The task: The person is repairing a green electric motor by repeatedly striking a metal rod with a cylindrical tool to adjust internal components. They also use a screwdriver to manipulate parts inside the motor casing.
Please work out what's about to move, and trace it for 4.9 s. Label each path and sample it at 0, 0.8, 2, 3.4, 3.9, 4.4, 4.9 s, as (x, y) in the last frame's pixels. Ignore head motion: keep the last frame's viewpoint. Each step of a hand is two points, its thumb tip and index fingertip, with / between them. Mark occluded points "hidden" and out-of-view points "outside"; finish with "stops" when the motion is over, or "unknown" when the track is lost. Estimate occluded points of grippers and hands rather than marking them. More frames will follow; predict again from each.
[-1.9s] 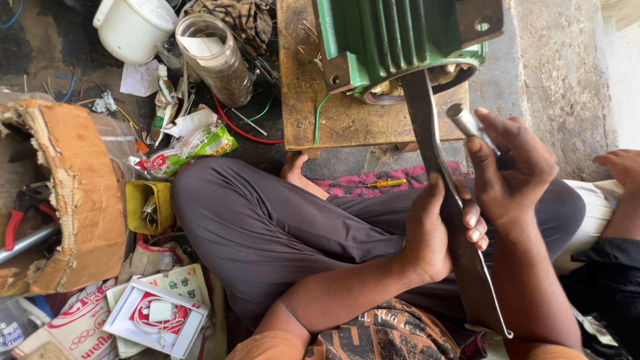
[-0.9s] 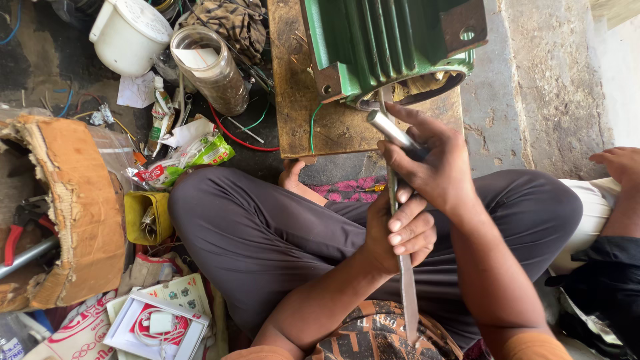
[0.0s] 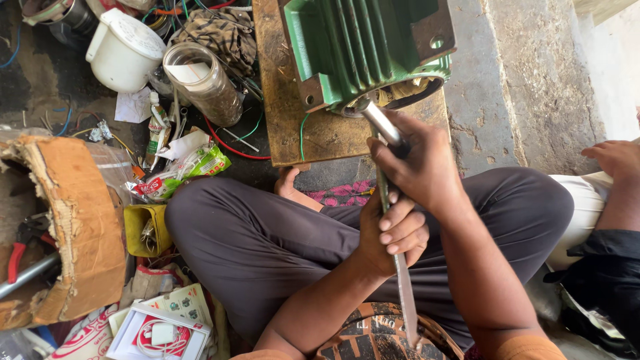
long flat metal bar with hooked end: (388, 210) (389, 216) (258, 239) (271, 96) (277, 92) stops
short shiny steel cylinder: (387, 130) (387, 135) (318, 251) (299, 159) (300, 153) stops
small yellow screwdriver: hidden hidden (371, 198) (415, 150) (402, 102) (400, 98) (398, 93)
left hand: (386, 183)/(391, 201) (387, 184)/(390, 202) (259, 252)/(292, 230) (302, 109)/(301, 102) (299, 108)/(301, 103) (301, 107)/(302, 107) (297, 107)/(301, 110)
right hand: (376, 145)/(382, 114) (376, 147)/(382, 114) (369, 197)/(366, 186) (405, 156)/(415, 136) (394, 101)/(394, 87) (391, 97)/(390, 76) (394, 100)/(393, 77)

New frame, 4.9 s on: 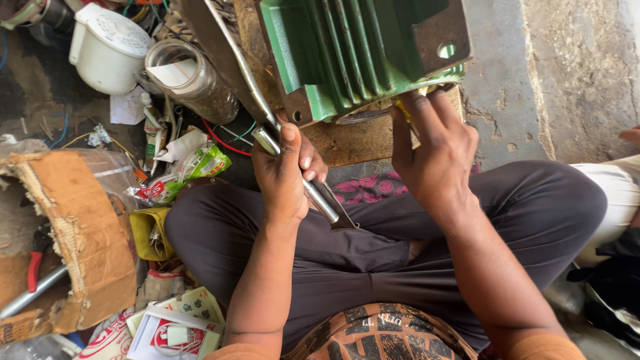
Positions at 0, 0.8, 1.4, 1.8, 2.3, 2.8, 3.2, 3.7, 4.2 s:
long flat metal bar with hooked end: (262, 110) (262, 107) (263, 108) (261, 107) (266, 108) (263, 108) (261, 108) (266, 124) (366, 257)
short shiny steel cylinder: (297, 175) (299, 177) (298, 176) (298, 175) (305, 178) (303, 177) (305, 179) (306, 192) (386, 313)
small yellow screwdriver: (403, 108) hidden hidden (403, 132) (390, 123) (400, 117) (395, 116) (416, 125) (382, 198)
left hand: (287, 127)/(293, 125) (290, 128)/(297, 129) (291, 126)/(295, 133) (291, 128)/(294, 134) (296, 127)/(298, 133) (310, 133)/(304, 144) (306, 131)/(300, 149) (300, 134)/(303, 143) (369, 275)/(394, 267)
right hand: (399, 110)/(398, 85) (389, 120)/(387, 83) (393, 120)/(391, 99) (394, 125)/(395, 101) (393, 123)/(395, 97) (397, 121)/(400, 95) (394, 119)/(398, 88) (411, 136)/(416, 113) (410, 238)/(415, 233)

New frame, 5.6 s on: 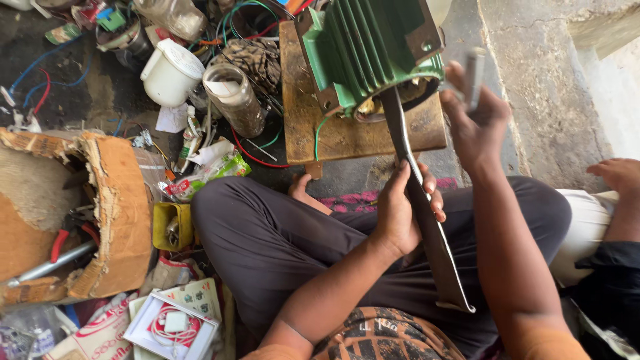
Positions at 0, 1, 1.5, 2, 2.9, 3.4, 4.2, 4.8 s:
long flat metal bar with hooked end: (418, 195) (411, 182) (414, 184) (413, 186) (414, 185) (421, 182) (415, 185) (412, 187)
short shiny steel cylinder: (472, 88) (424, 125) (425, 125) (424, 124) (426, 122) (434, 113) (432, 113) (424, 114)
left hand: (403, 162)/(422, 170) (393, 144)/(411, 157) (394, 144)/(413, 160) (392, 144)/(412, 161) (393, 142)/(414, 159) (400, 141)/(419, 154) (394, 142)/(412, 155) (393, 145)/(411, 157)
right hand: (443, 93)/(453, 73) (423, 129)/(424, 110) (423, 131)/(423, 109) (423, 129)/(423, 110) (425, 127)/(426, 110) (432, 119)/(433, 103) (427, 124)/(426, 106) (423, 123)/(424, 108)

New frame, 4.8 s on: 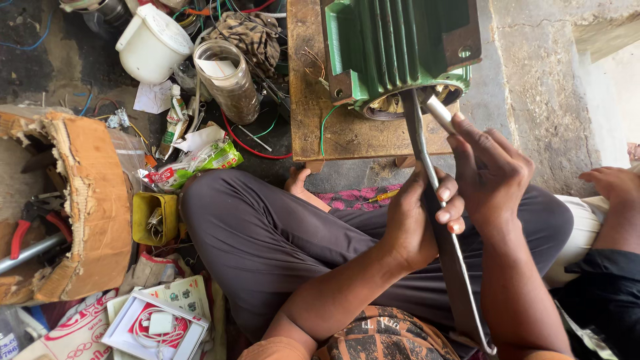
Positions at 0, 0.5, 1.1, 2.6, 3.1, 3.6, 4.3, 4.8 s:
long flat metal bar with hooked end: (437, 210) (415, 215) (411, 213) (439, 219) (438, 207) (441, 211) (431, 213) (368, 257)
short shiny steel cylinder: (455, 130) (432, 134) (417, 136) (474, 151) (468, 161) (470, 152) (461, 188) (368, 262)
left hand: (417, 161)/(438, 177) (405, 166)/(419, 176) (403, 168)/(414, 176) (424, 173)/(446, 191) (421, 169)/(437, 180) (424, 167)/(439, 172) (416, 195)/(437, 202) (342, 238)/(360, 248)
right hand: (453, 140)/(457, 124) (436, 149)/(434, 125) (438, 168)/(419, 130) (473, 162)/(481, 144) (468, 167)/(474, 153) (473, 161)/(479, 145) (457, 192)/(468, 171) (417, 210)/(413, 206)

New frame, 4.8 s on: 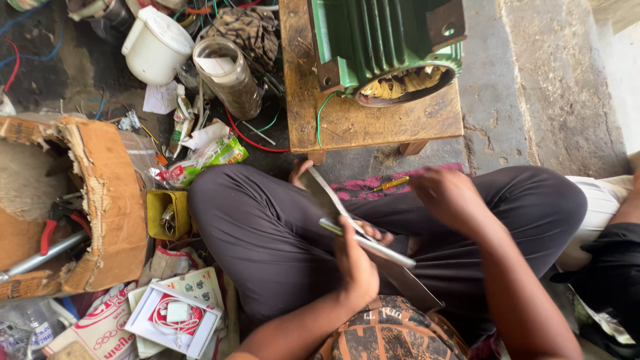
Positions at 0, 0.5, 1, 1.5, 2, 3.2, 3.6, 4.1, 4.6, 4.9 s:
long flat metal bar with hooked end: (368, 238) (259, 96) (304, 61) (305, 52) (304, 51) (299, 54) (295, 58) stops
short shiny steel cylinder: (368, 243) (248, 115) (297, 78) (302, 74) (304, 75) (304, 84) stops
small yellow screwdriver: (391, 184) (381, 175) (431, 86) hidden hidden hidden hidden hidden hidden hidden
left hand: (341, 220)/(361, 230) (303, 112)/(291, 111) (331, 43)/(307, 14) (331, 40)/(315, 17) (332, 41)/(316, 21) (334, 53)/(314, 32) stops
right hand: (417, 190)/(413, 185) (381, 183)/(381, 173) (414, 91)/(418, 67) (409, 87)/(409, 61) (412, 103)/(408, 62) (417, 93)/(412, 67) (418, 88)/(414, 74) (413, 91)/(412, 71) (410, 97)/(411, 71) (408, 95)/(410, 73)

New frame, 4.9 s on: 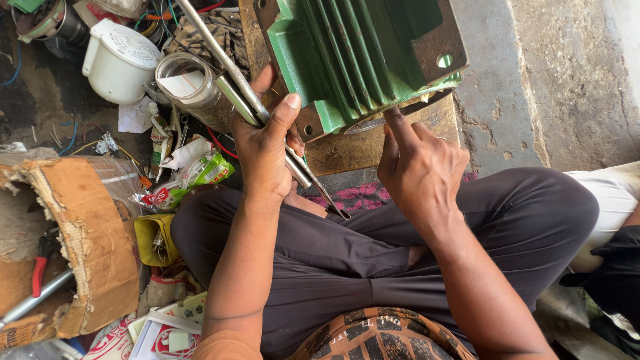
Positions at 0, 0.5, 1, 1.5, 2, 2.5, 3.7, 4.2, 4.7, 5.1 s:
long flat metal bar with hooked end: (258, 105) (258, 107) (259, 113) (252, 113) (295, 229) (403, 253) (430, 223) stops
short shiny steel cylinder: (264, 132) (265, 133) (261, 132) (257, 136) (299, 254) (392, 276) (447, 170) (439, 160) (440, 159) (437, 155)
left hand: (293, 99)/(276, 68) (295, 100)/(279, 68) (291, 98)/(272, 66) (286, 104)/(269, 71) (261, 220)/(305, 218) (393, 247)/(409, 229) (400, 166)/(428, 176) (397, 159)/(427, 171) stops
right hand: (390, 129)/(391, 104) (391, 126)/(391, 110) (395, 123)/(390, 109) (390, 124)/(385, 99) (375, 208)/(376, 203) (403, 304)/(431, 264) (448, 183)/(446, 149) (441, 177)/(440, 141) (443, 172)/(438, 139) (442, 172)/(438, 136)

